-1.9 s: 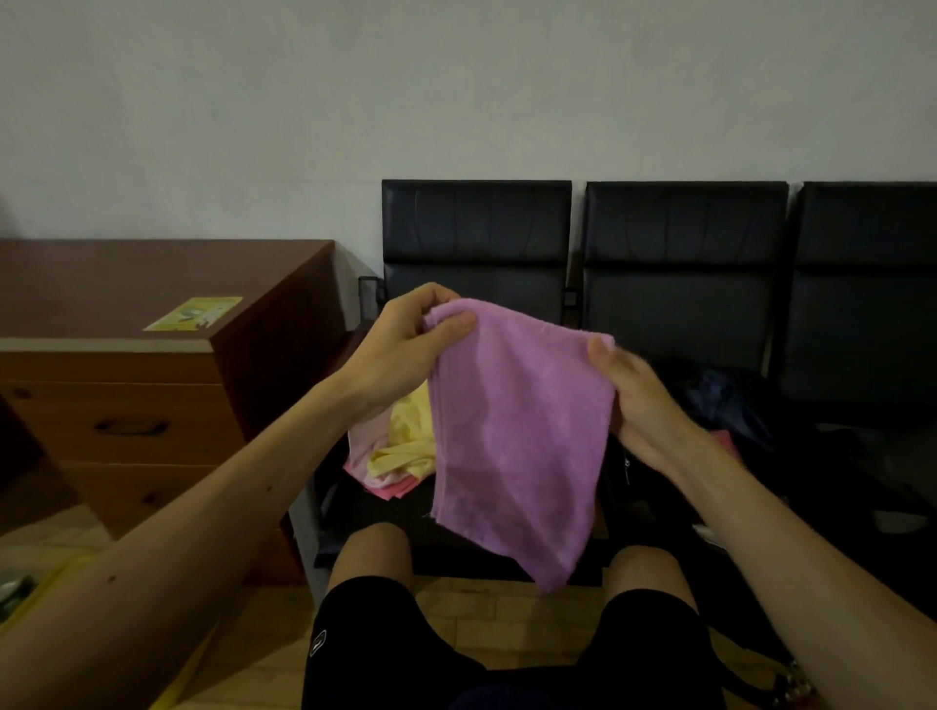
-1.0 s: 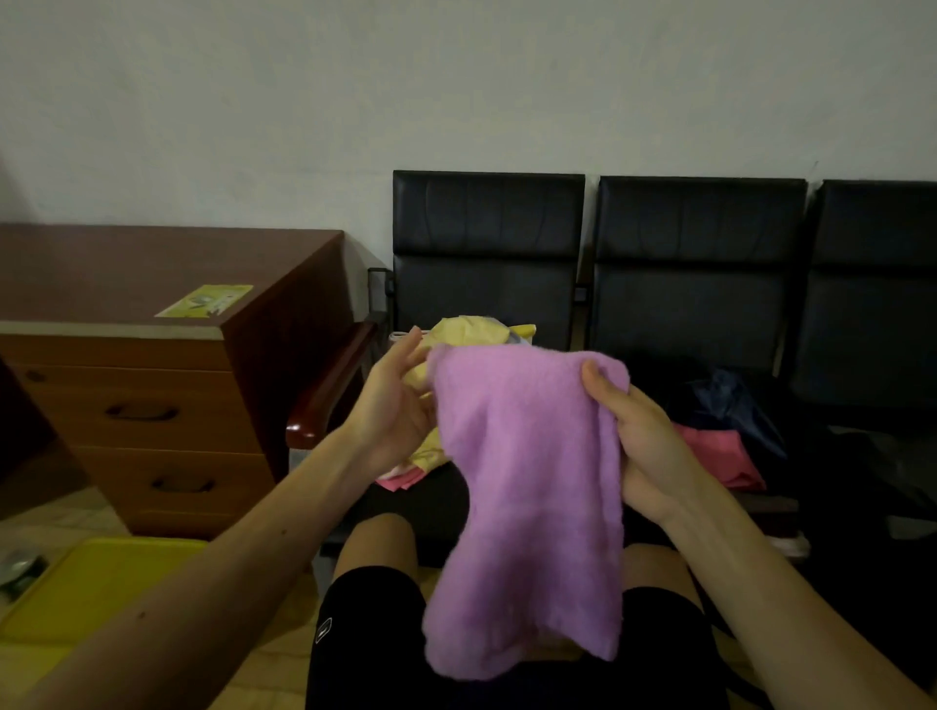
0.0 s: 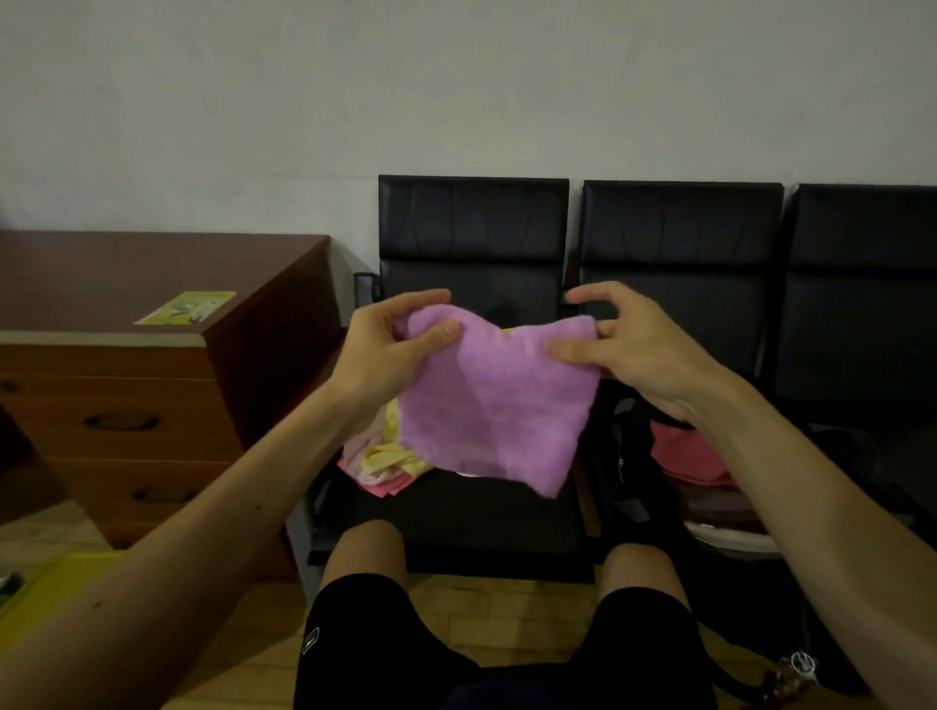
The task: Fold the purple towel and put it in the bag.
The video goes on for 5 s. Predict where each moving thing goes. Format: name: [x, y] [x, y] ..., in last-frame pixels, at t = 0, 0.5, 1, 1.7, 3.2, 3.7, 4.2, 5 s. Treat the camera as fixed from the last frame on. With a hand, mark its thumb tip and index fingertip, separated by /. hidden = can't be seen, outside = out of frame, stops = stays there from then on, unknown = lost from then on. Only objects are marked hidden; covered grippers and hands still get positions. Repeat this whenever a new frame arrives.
purple towel: [498, 398] [495, 371] [513, 380] [642, 451] [733, 445] [756, 495] [781, 498] [784, 484]
left hand: [458, 326]/[453, 292] [444, 341]/[431, 305] [484, 335]/[483, 329] [596, 370]/[632, 401] [762, 416]/[752, 439] [748, 464]/[745, 462] [771, 471]/[744, 446] [738, 442]/[745, 437]
right hand: [544, 351]/[561, 300] [548, 325]/[548, 306] [581, 324]/[579, 344] [694, 402]/[675, 400] [846, 435]/[885, 414] [784, 470]/[802, 457] [812, 469]/[825, 460] [795, 439]/[795, 433]

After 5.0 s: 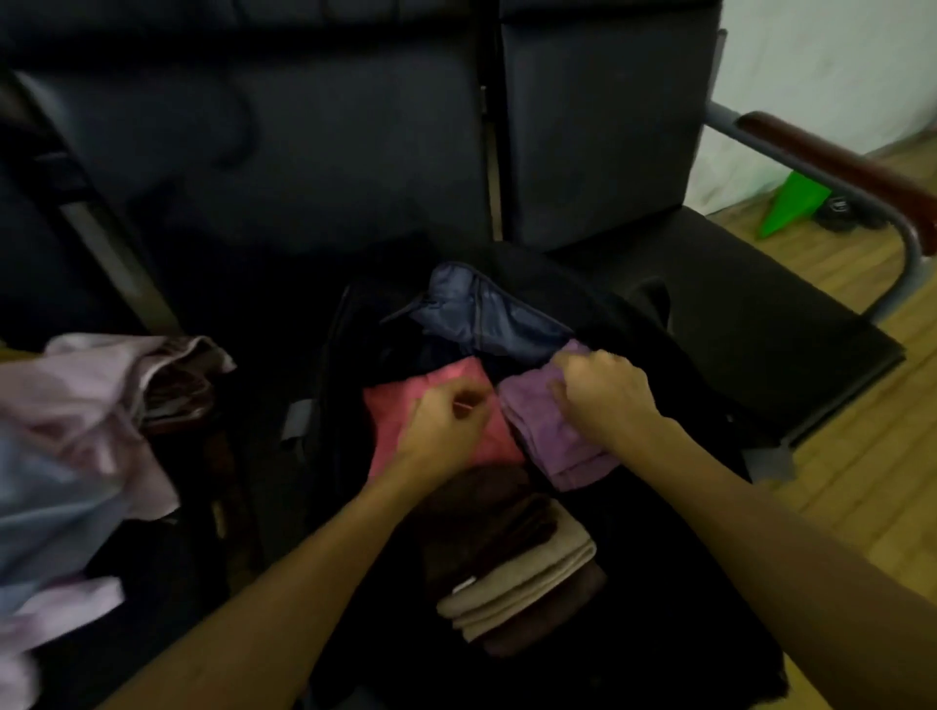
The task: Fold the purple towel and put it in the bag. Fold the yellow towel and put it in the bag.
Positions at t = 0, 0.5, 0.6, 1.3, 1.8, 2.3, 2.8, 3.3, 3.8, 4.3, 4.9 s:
purple towel: [553, 425] [562, 403] stops
left hand: [481, 413]/[490, 397] outside outside outside outside unknown
right hand: [559, 377]/[556, 356] outside outside outside outside unknown

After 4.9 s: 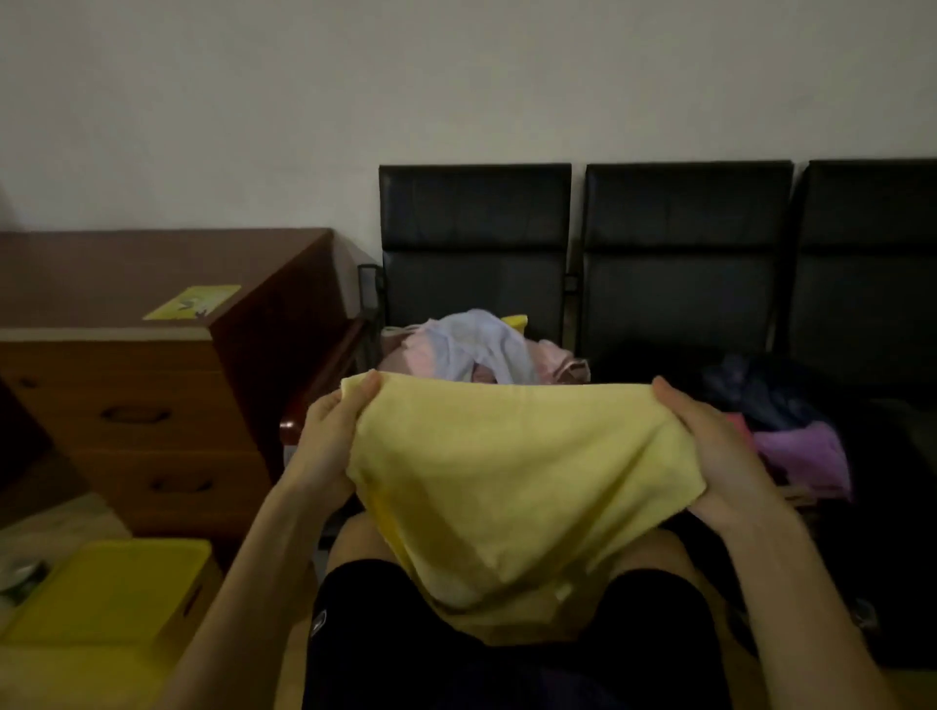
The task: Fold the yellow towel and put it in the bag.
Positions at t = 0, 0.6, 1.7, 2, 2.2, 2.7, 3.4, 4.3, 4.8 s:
yellow towel: [520, 490] [490, 547] [488, 561] [485, 556] [488, 520] [496, 459] [517, 442] [478, 452] [540, 484]
left hand: [379, 373]/[400, 390] [448, 458]/[451, 495] [532, 545]/[516, 468] [487, 470]/[503, 456] [477, 428]/[494, 435] [453, 338]/[472, 359] [420, 298]/[451, 309] [433, 287]/[458, 305] [426, 373]/[451, 387]
right hand: [642, 388]/[619, 409] [539, 456]/[535, 503] [531, 445]/[486, 478] [533, 442]/[480, 470] [524, 477]/[523, 467] [539, 399]/[527, 401] [575, 314]/[570, 356] [491, 484]/[501, 478] [568, 356]/[528, 346]

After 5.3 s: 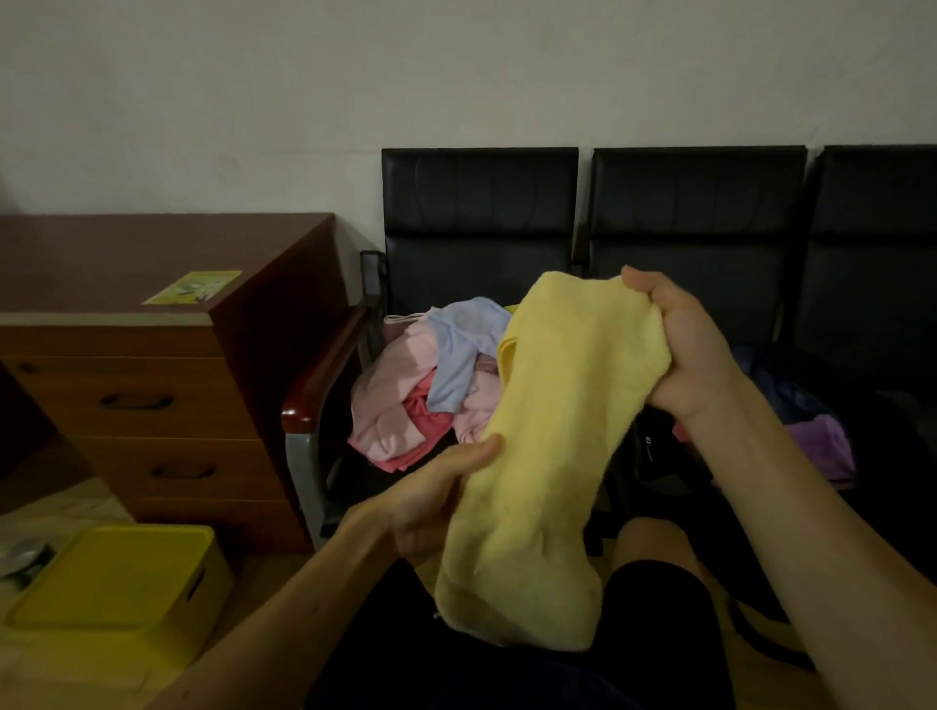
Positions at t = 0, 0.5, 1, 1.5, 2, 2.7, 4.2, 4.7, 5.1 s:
yellow towel: [553, 447] [508, 484] [513, 478] [545, 397] [513, 418] [502, 401] [509, 429] [483, 425] [469, 447]
left hand: [506, 434]/[535, 456] [498, 322]/[520, 334] [473, 303]/[486, 319] [467, 313]/[454, 326] [474, 321]/[445, 284] [460, 315]/[446, 293] [468, 299]/[479, 321] [474, 266]/[495, 282] [405, 266]/[422, 276]
right hand: [620, 268]/[600, 285] [605, 341]/[537, 359] [560, 362]/[526, 358] [585, 278]/[570, 278] [580, 286]/[571, 279] [573, 327]/[596, 305] [596, 354]/[605, 362] [487, 464]/[478, 441] [520, 439]/[498, 431]

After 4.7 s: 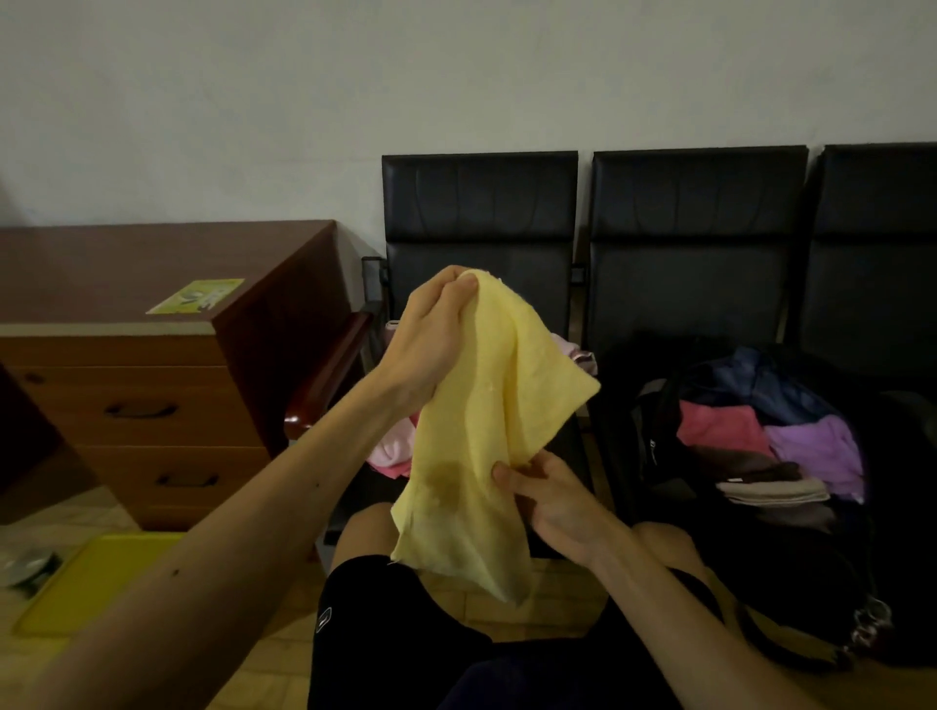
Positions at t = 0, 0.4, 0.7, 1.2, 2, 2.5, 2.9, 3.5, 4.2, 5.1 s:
yellow towel: [483, 432] [470, 454] [512, 463] [533, 434] [521, 397] [519, 393] [518, 409] [529, 428] [634, 483] [740, 420]
left hand: [472, 273]/[493, 288] [404, 273]/[421, 282] [411, 325]/[427, 333] [469, 368]/[498, 367] [454, 339]/[450, 343] [445, 323]/[439, 292] [451, 348]/[458, 342] [503, 335]/[510, 346] [564, 402]/[613, 434] [712, 398]/[701, 387]
right hand: [488, 471]/[479, 447] [520, 446]/[499, 438] [548, 384]/[514, 371] [584, 325]/[546, 335] [566, 348]/[560, 331] [553, 345]/[567, 290] [566, 361]/[582, 342] [591, 419]/[572, 400] [666, 438]/[645, 437] [761, 390]/[763, 389]

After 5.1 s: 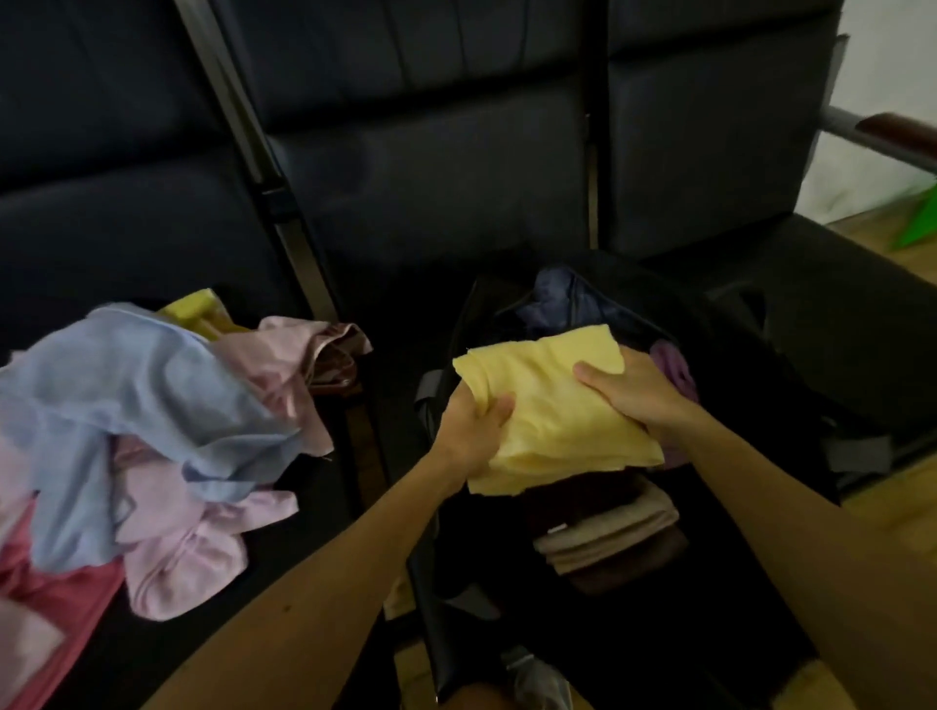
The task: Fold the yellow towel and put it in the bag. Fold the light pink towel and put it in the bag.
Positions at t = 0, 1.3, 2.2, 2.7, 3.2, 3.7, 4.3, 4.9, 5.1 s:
light pink towel: [183, 534] [183, 534] [177, 526] outside hidden hidden hidden hidden hidden
left hand: [508, 395]/[493, 370] [56, 703]/[53, 706] [171, 599]/[184, 595] outside unknown
right hand: [572, 362]/[577, 350] [135, 703]/[135, 678] [209, 584]/[210, 543] [27, 575]/[36, 568] unknown

